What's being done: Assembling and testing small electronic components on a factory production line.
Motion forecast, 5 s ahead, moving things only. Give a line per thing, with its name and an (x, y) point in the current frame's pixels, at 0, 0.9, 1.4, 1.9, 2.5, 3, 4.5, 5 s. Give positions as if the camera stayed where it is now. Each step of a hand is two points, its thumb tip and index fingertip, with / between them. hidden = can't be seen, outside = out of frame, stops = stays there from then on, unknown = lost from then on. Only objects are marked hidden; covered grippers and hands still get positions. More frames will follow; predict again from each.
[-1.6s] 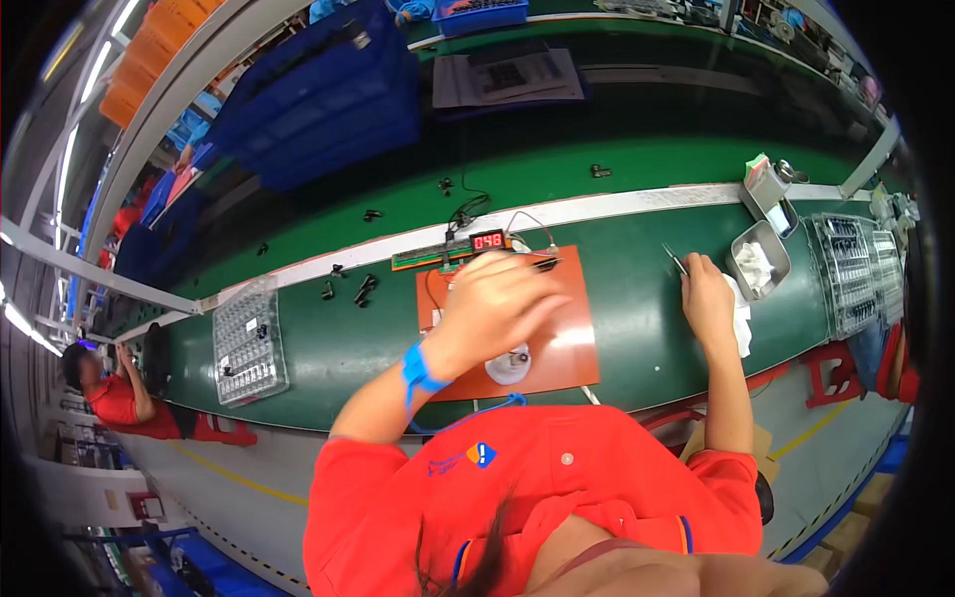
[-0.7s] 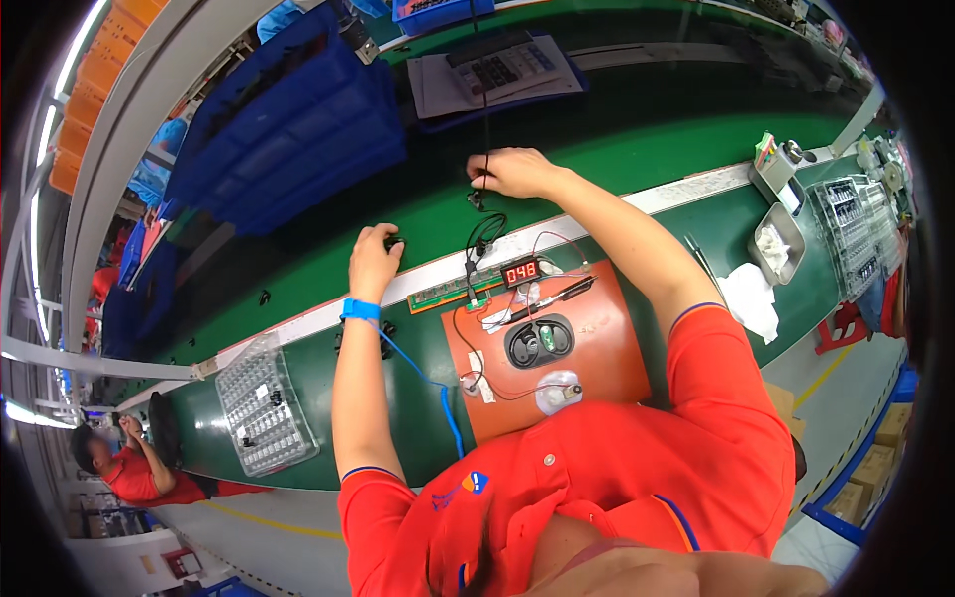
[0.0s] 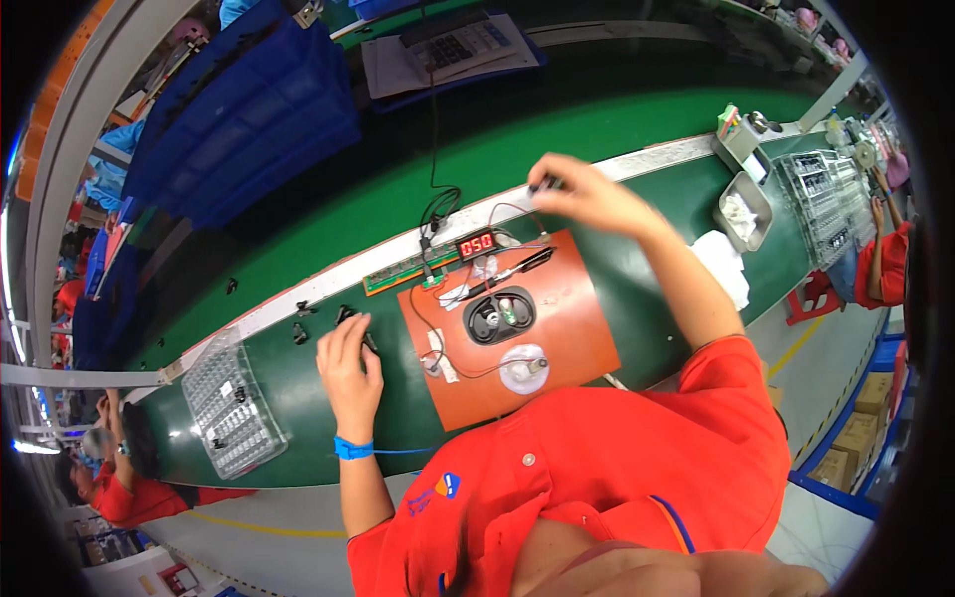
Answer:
black earbud: (546, 185) (494, 313) (496, 322) (497, 332) (520, 375) (522, 180) (557, 195) (557, 195)
black earbud: (509, 312) (510, 310) (476, 373) (476, 373) (476, 373) hidden hidden hidden
black earbud: (367, 343) (428, 305) (434, 305) (506, 295) (509, 309) (509, 309) (550, 188) (536, 187)
left hand: (366, 343)/(367, 318) (438, 308)/(421, 285) (440, 311)/(423, 289) (497, 292)/(489, 291) (475, 354)/(460, 337) (479, 377)/(481, 359) (513, 310)/(514, 302) (506, 308)/(507, 298)
right hand: (534, 202)/(535, 188) (533, 314)/(513, 291) (502, 355)/(487, 332) (525, 323)/(523, 299) (559, 358)/(551, 353) (533, 175)/(538, 155) (543, 193)/(547, 178) (520, 270)/(519, 248)

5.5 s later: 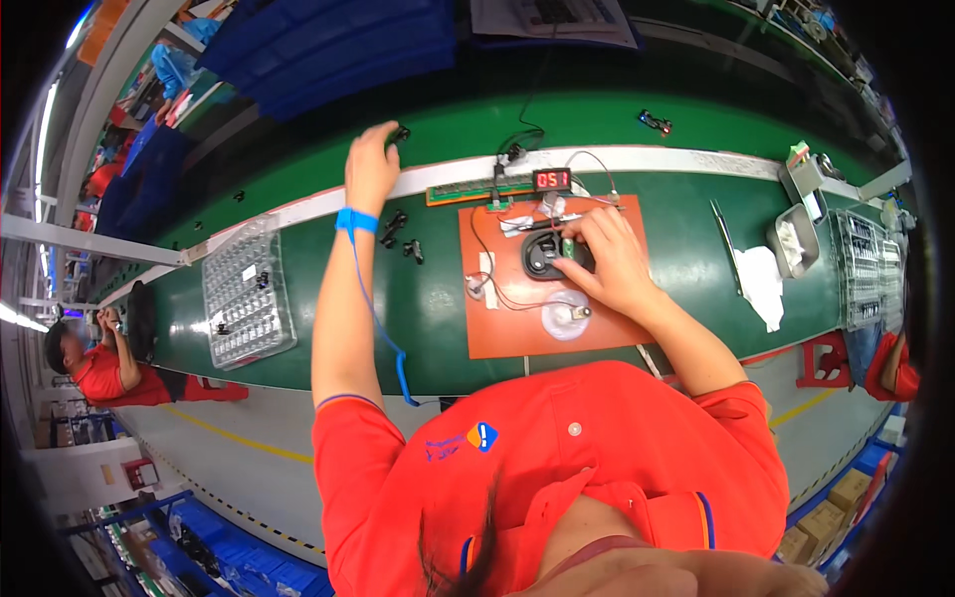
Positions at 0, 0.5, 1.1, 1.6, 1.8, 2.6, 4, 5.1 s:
black earbud: (397, 222) (397, 222) (397, 222) (397, 222) (397, 222) (397, 222) (397, 214) (566, 246)
black earbud: (567, 246) (589, 295) (600, 268) (630, 121) (732, 139) stops
black earbud: (398, 134) (417, 129) (566, 245) (566, 245) (563, 243) (590, 298) (711, 128) (711, 128)
black earbud: (413, 251) (413, 251) (413, 251) (413, 251) (407, 243) (531, 251) (568, 241) (637, 133)
left hand: (390, 141)/(393, 121) (415, 134)/(419, 125) (552, 218)/(541, 206) (402, 242)/(397, 225) (416, 245)/(409, 226) (533, 222)/(534, 215) (395, 218)/(402, 202) (522, 215)/(510, 209)
right hand: (564, 263)/(570, 233) (599, 305)/(598, 290) (599, 287)/(605, 269) (621, 123)/(630, 112) (577, 239)/(583, 210) (597, 307)/(597, 294) (572, 263)/(574, 233) (635, 138)/(640, 127)

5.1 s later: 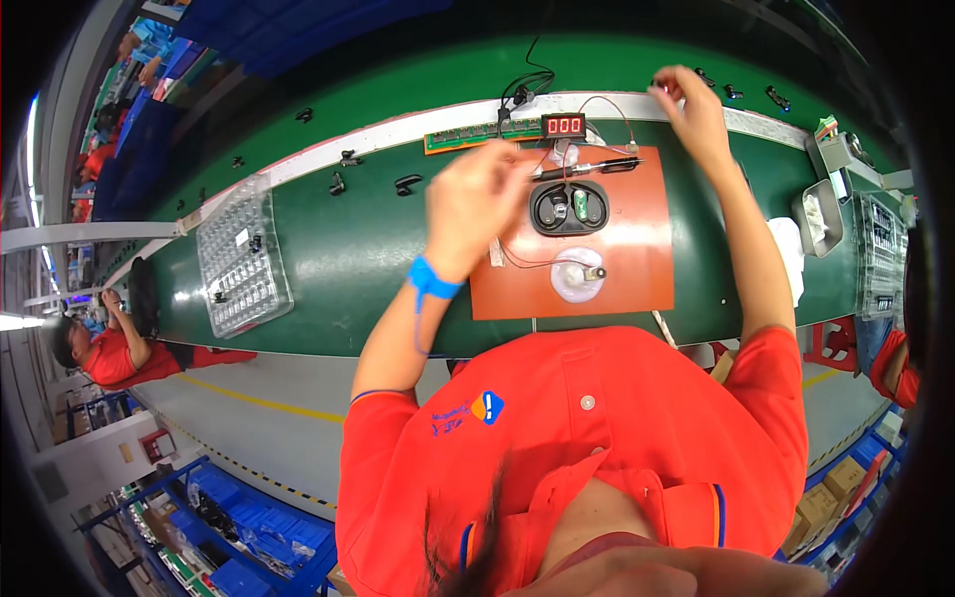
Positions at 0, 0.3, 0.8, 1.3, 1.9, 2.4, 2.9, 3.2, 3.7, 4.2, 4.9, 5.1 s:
black earbud: (580, 203) (580, 203) (584, 209) (602, 271) (658, 66) (730, 78) stops
black earbud: (660, 85) (773, 95) stops
black earbud: (407, 184) (407, 184) (401, 192) (554, 190) (581, 204) (575, 207) (579, 204) (596, 229) (609, 267) (646, 77) (672, 73) (672, 73)
black earbud: (304, 115) (304, 115) (304, 115) (304, 115) (304, 115) (367, 100) (400, 95) (554, 159) (579, 203) (579, 203) (603, 247) (602, 265)
black earbud: (349, 157) (349, 157) (349, 157) (349, 157) (349, 157) (349, 157) (349, 157) (349, 157) (349, 157) (346, 156) (566, 184) (571, 189)
left hand: (530, 169)/(516, 162) (392, 190)/(378, 179) (400, 197)/(395, 178) (536, 187)/(553, 165) (489, 156)/(504, 135) (349, 93)/(359, 74) (399, 97)/(394, 84) (569, 169)/(563, 157) (515, 159)/(502, 150) (357, 152)/(341, 146) (586, 181)/(571, 164) (598, 185)/(587, 161)
right hand: (654, 90)/(660, 78) (625, 106)/(631, 86) (583, 224)/(586, 197) (609, 272)/(610, 263) (653, 73)/(659, 61) (585, 223)/(588, 189) (580, 224)/(586, 187) (601, 242)/(603, 219) (614, 272)/(609, 263) (637, 72)/(646, 62) (608, 255)/(604, 231) (612, 274)/(607, 261)

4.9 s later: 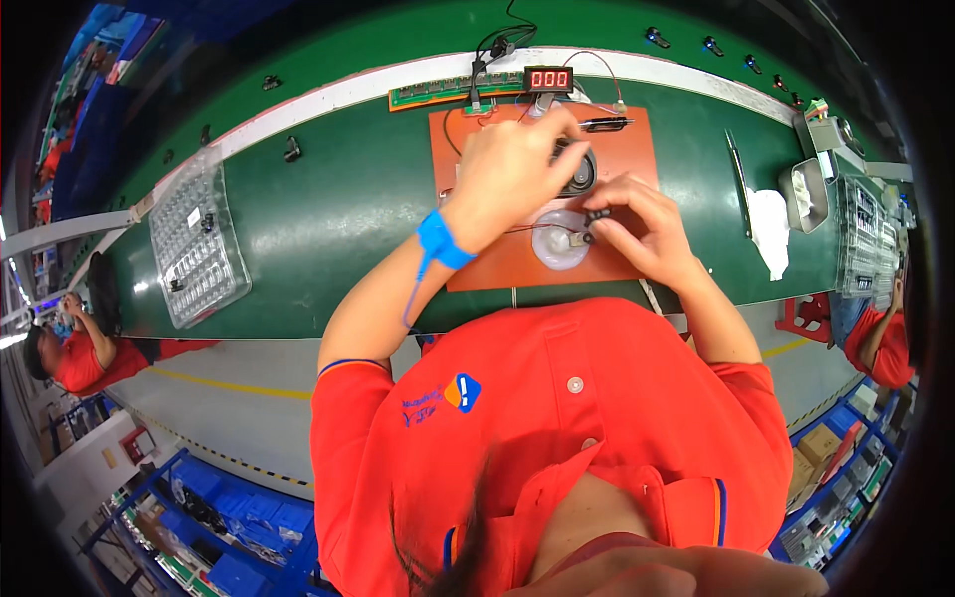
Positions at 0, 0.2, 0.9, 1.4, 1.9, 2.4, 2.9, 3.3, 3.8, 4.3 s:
black earbud: (597, 216) (596, 235) (636, 32) hidden hidden hidden hidden (735, 76) stops
black earbud: (561, 146) (566, 152) (583, 173) (583, 173) (583, 173) (583, 173) (583, 173) (583, 173) (583, 173) (570, 168)
black earbud: (272, 82) hidden hidden hidden hidden hidden hidden hidden (347, 85) (530, 136)
left hand: (577, 143)/(561, 124) (589, 148)/(578, 122) (321, 74)/(317, 77) (321, 79)/(313, 88) (341, 72)/(309, 53) (332, 78)/(326, 67) (325, 80)/(329, 70) (330, 78)/(336, 62) (368, 87)/(371, 69) (547, 118)/(545, 107)
right hand: (599, 224)/(595, 198) (601, 244)/(597, 231) (591, 34)/(607, 23) (582, 38)/(593, 33) (597, 35)/(613, 31) (598, 43)/(614, 35) (599, 38)/(612, 33) (605, 39)/(615, 36) (636, 38)/(638, 29) (564, 192)/(573, 151)

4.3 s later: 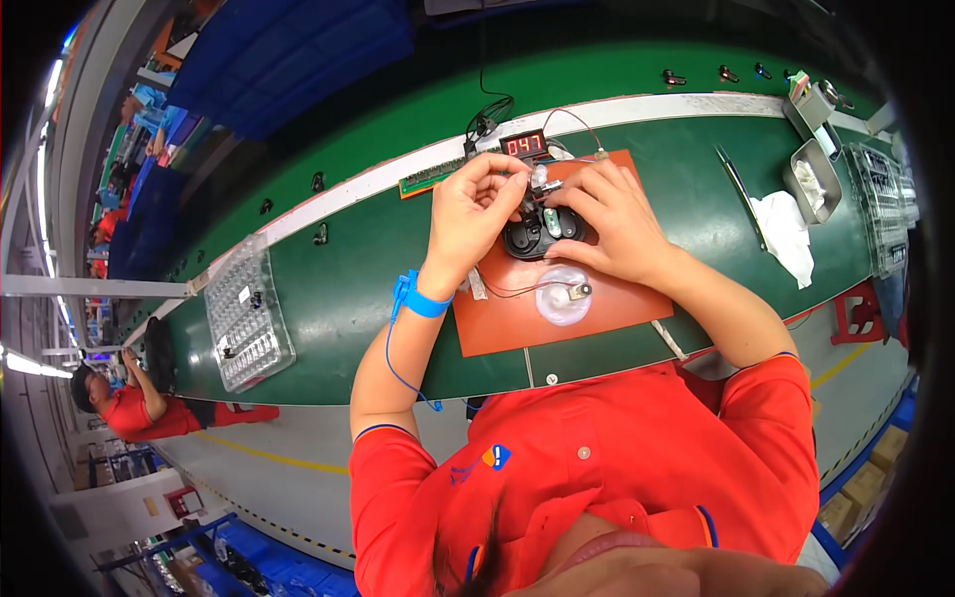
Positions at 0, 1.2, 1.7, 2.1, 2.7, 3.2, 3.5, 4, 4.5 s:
black earbud: (552, 222) (624, 75) (660, 67) stops
black earbud: (527, 201) (582, 220) (574, 219) (573, 216) (592, 289) (618, 63) (597, 74) stops
black earbud: (318, 181) hidden (350, 157) (361, 154) (456, 118) (575, 228) (558, 223) (557, 217) (588, 284)
black earbud: (266, 206) (266, 206) (266, 206) (266, 206) (266, 206) (266, 206) (306, 180) (342, 159) (437, 160)
left hand: (525, 180)/(524, 171) (356, 160)/(348, 142) (357, 157)/(346, 145) (362, 157)/(354, 147) (451, 132)/(448, 112) (554, 244)/(564, 210) (362, 134)/(356, 114) (335, 166)/(340, 151) (513, 151)/(501, 143)
right hand: (559, 247)/(559, 207) (620, 81)/(619, 66) (570, 234)/(563, 195) (568, 234)/(568, 202) (609, 290)/(604, 278) (615, 70)/(622, 58) (591, 126)/(595, 97) (561, 236)/(559, 202) (608, 289)/(601, 273)

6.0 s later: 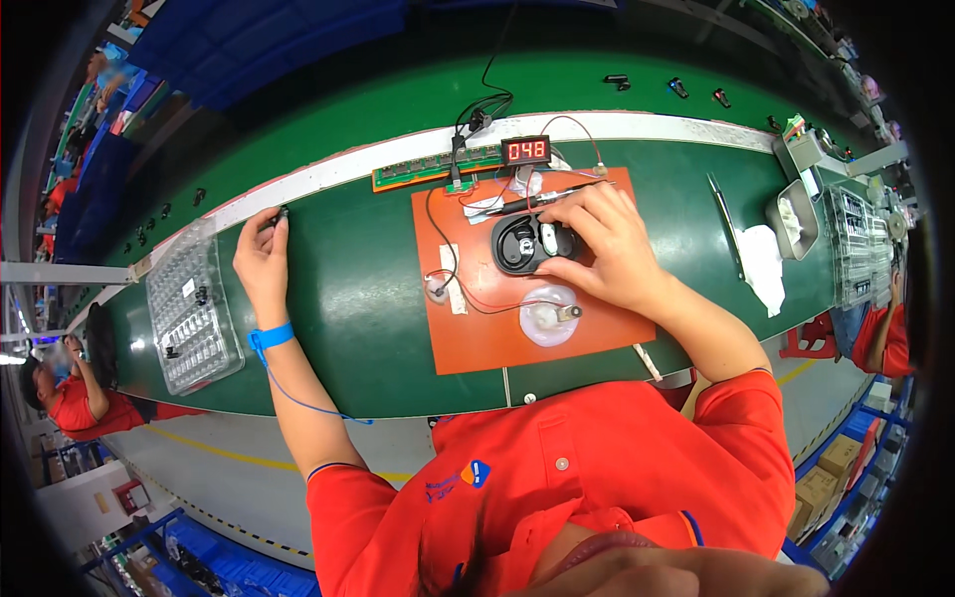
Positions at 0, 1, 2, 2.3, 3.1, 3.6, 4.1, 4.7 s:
black earbud: (549, 237) (577, 311) (629, 105) stops
black earbud: (279, 216) (476, 229) (549, 234) (579, 257) (613, 179) (629, 68) (650, 76) (650, 76)
left hand: (284, 223)/(276, 210) (462, 222)/(466, 206) (321, 137)/(318, 135) (317, 133)/(316, 132) (102, 220)/(78, 119) unknown
right hand: (548, 267)/(549, 220) (588, 309)/(584, 298) (558, 243)/(560, 214) (576, 269)/(579, 244) (622, 182)/(624, 172) (623, 73)/(630, 59) (724, 208)/(735, 202) (633, 123)/(631, 116)

